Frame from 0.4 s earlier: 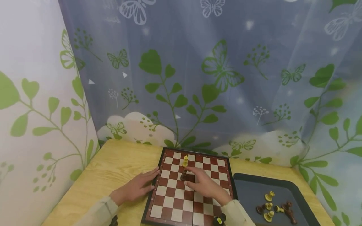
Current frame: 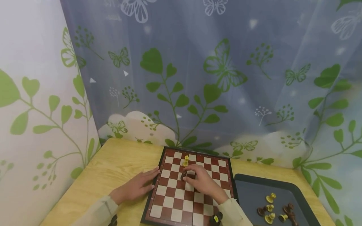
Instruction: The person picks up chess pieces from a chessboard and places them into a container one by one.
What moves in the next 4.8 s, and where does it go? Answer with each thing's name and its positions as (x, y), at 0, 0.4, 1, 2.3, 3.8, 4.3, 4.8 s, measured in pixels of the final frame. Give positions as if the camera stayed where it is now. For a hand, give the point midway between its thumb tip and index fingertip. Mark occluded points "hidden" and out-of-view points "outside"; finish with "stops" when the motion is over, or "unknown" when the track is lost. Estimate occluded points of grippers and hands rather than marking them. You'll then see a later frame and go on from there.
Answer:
dark brown chess piece: (184, 176) (184, 176) (190, 169) (236, 179) (258, 194) (259, 196) (259, 198)
right hand: (183, 170) (183, 171) (189, 167) (232, 176) (254, 186) (254, 188) (256, 189)

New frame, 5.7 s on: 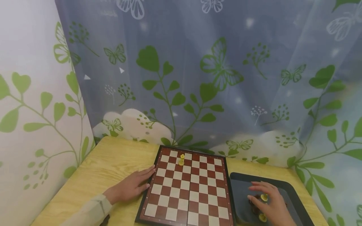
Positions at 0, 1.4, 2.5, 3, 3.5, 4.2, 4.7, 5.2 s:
tall yellow chess piece: (182, 160) (182, 160) (182, 162) (186, 167) (200, 163) (234, 175) (253, 185) (274, 191)
right hand: (244, 189) (193, 161) (181, 157) (185, 161) (198, 158) (231, 168) (248, 178) (268, 182)

